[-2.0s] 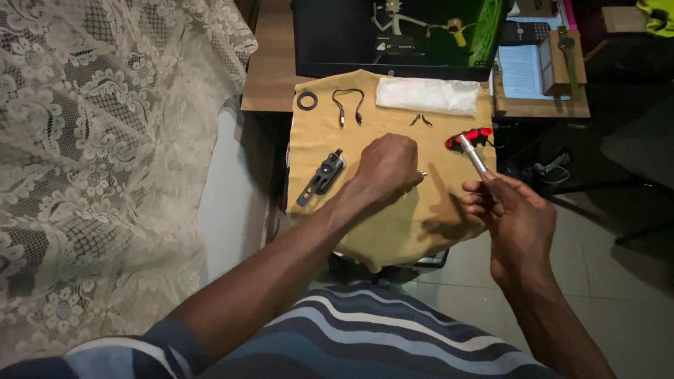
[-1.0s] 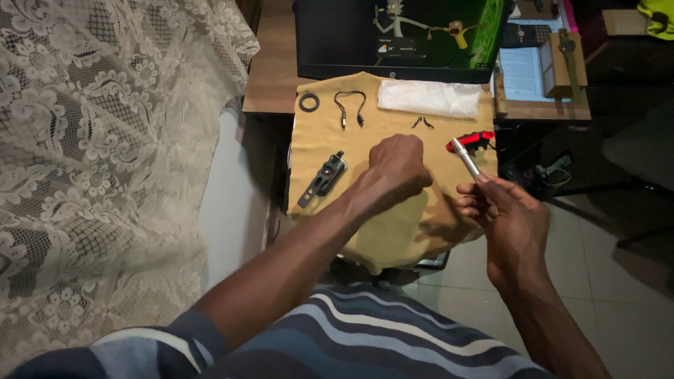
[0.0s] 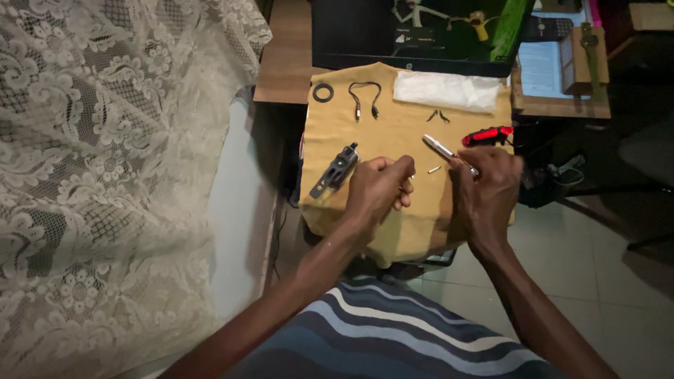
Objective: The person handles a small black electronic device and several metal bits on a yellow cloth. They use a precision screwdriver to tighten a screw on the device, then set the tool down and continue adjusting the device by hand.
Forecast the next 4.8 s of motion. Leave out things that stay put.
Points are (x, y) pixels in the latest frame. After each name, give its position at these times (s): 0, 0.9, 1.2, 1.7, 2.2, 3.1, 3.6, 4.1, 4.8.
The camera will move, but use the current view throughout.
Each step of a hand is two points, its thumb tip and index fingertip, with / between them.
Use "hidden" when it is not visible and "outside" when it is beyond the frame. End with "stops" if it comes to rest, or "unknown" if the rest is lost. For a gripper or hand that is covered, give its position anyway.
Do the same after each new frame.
black bike light with rubber strap: (338, 168) (345, 165) (350, 167) (373, 141) (422, 116) (430, 117) stops
small metal screwdriver bit: (412, 177) (403, 151) (407, 142) (416, 133) (454, 111) (441, 120) (446, 123) (444, 116) (447, 120)
left hand: (411, 165)/(409, 177) (355, 170)/(330, 150) (353, 178)/(338, 162) (384, 138)/(382, 146) (402, 100)/(432, 100) (411, 108)/(405, 106) (417, 107)/(410, 103) (418, 103)/(410, 96) (413, 107)/(405, 99)
right hand: (455, 161)/(461, 154) (416, 160)/(407, 162) (421, 153)/(411, 150) (430, 140)/(425, 134) (467, 111)/(470, 106) (458, 115)/(461, 112) (460, 115)/(464, 109) (460, 113)/(464, 106) (466, 124)/(472, 119)

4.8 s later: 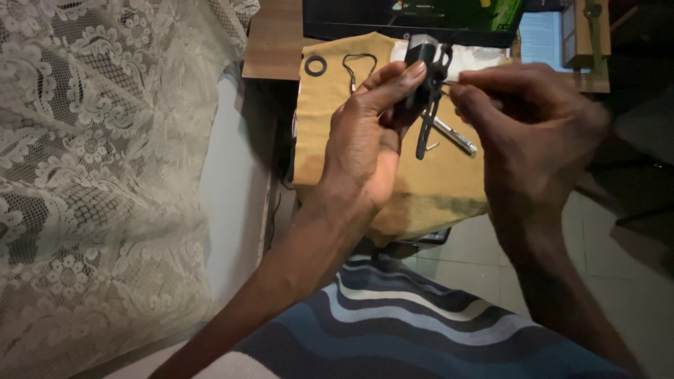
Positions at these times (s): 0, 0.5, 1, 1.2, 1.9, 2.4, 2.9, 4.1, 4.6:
black bike light with rubber strap: (427, 84) (392, 106) (393, 109) (395, 109) (405, 104) (439, 83) (433, 83) (416, 94) (377, 128)
small metal screwdriver bit: (448, 83) (422, 149) (426, 157) stops
small metal screwdriver bit: (433, 146) (433, 146) (433, 146) (434, 139) (447, 95) (451, 75) (443, 73) (467, 73) (418, 127)
left hand: (409, 76)/(400, 68) (380, 92)/(376, 90) (382, 95)/(382, 90) (382, 95)/(384, 89) (384, 90)/(388, 83) (402, 70)/(393, 62) (402, 67)/(393, 60) (392, 74)/(389, 68) (366, 112)/(374, 104)
right hand: (468, 93)/(474, 87) (426, 155)/(435, 148) (438, 148)/(438, 134) (440, 145)/(441, 130) (456, 103)/(452, 93) (460, 73)/(461, 62) (456, 71)/(459, 59) (479, 77)/(478, 78) (426, 124)/(427, 129)

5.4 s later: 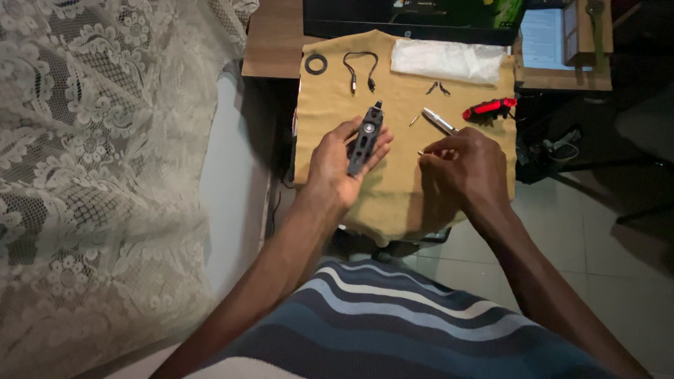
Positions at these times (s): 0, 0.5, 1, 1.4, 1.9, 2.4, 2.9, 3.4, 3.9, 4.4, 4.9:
black bike light with rubber strap: (365, 137) (350, 129) (354, 133) (357, 121) stops
small metal screwdriver bit: (422, 154) (416, 157) (411, 138) hidden hidden hidden hidden (394, 103) stops
left hand: (355, 121)/(372, 125) (366, 134)/(345, 124) (371, 140)/(345, 133) (374, 139)/(345, 123) (407, 132)/(405, 118) (395, 128)/(400, 125) (380, 104)/(395, 107) (373, 96)/(383, 99) (377, 97)/(389, 100) stops
right hand: (427, 161)/(433, 150) (419, 165)/(427, 162) (418, 142)/(418, 145) (422, 128)/(411, 135) (417, 125)/(410, 131) (434, 136)/(429, 139) (440, 137)/(450, 122) (442, 127)/(438, 116) (442, 128)/(438, 113) (441, 131)/(438, 114) (441, 124)/(433, 116)

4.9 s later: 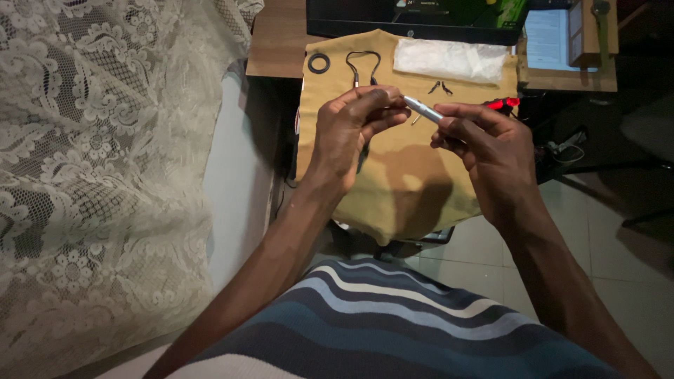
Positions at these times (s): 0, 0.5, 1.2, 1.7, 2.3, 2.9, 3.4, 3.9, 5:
black bike light with rubber strap: (363, 151) (363, 151) (365, 123) (374, 115) (384, 108) (382, 100) (385, 96) (376, 88) (377, 101)
silver precision screwdriver: (439, 118) (447, 114) (445, 121) (441, 113) (468, 96) (446, 94) (445, 91) (446, 93) (442, 98)
small metal screwdriver bit: (403, 98) (414, 89) (413, 96) (407, 96) (410, 93) (397, 92) (397, 91) (394, 90) (391, 97)
left hand: (382, 89)/(396, 93) (346, 97)/(343, 97) (372, 142)/(351, 125) (391, 124)/(364, 113) (385, 97)/(402, 92) (377, 96)/(376, 92) (377, 92)/(373, 88) (370, 89)/(369, 71) (375, 94)/(384, 79)
right hand: (449, 119)/(440, 111) (466, 117)/(452, 110) (461, 118)/(452, 118) (458, 117)/(459, 112) (454, 98)/(485, 82) (436, 100)/(459, 90) (438, 100)/(458, 88) (444, 79)/(451, 86) (441, 90)/(450, 89)

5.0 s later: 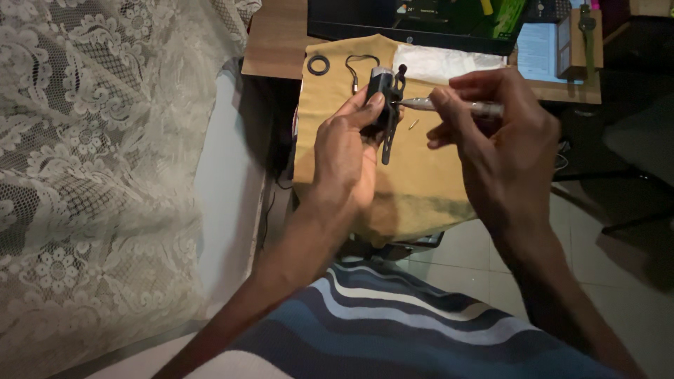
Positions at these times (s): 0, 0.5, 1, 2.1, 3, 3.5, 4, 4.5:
black bike light with rubber strap: (384, 105) (387, 109) (383, 115) (382, 111) (363, 104) (369, 99) (378, 112) (374, 116)
silver precision screwdriver: (455, 106) (462, 107) (456, 110) (449, 108) (423, 101) (422, 97) (425, 105) (427, 112)
small metal screwdriver bit: (397, 102) (402, 107) (399, 111) (397, 108) (377, 101) (383, 96) (391, 106) (387, 111)
left hand: (378, 97)/(387, 82) (382, 105)/(386, 89) (377, 107)/(387, 92) (373, 105)/(382, 92) (353, 99)/(363, 88) (361, 94)/(368, 81) (373, 104)/(382, 94) (367, 110)/(374, 98)
right hand: (449, 97)/(457, 97) (456, 94)/(464, 87) (447, 98)/(462, 89) (442, 97)/(448, 94) (417, 96)/(417, 87) (419, 82)/(427, 91) (423, 96)/(438, 92) (419, 96)/(433, 99)

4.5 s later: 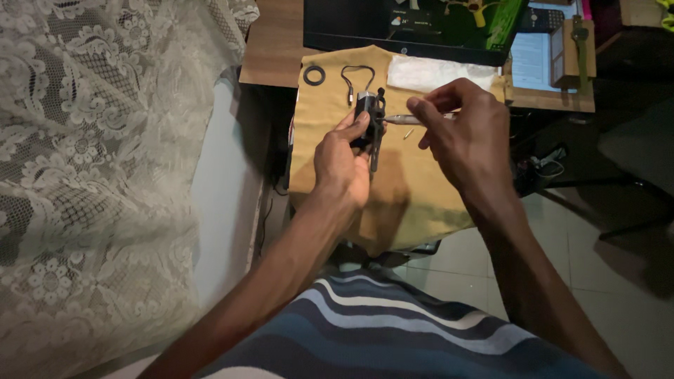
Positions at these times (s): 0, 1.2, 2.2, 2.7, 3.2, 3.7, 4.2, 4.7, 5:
right hand: (414, 105)/(428, 107) (415, 110)/(424, 111) (414, 110)/(423, 119) (408, 120)/(419, 116) (410, 118)/(423, 125) (405, 124)/(419, 122) (411, 117)/(422, 135) (412, 125)/(419, 120) (416, 119)/(417, 124)

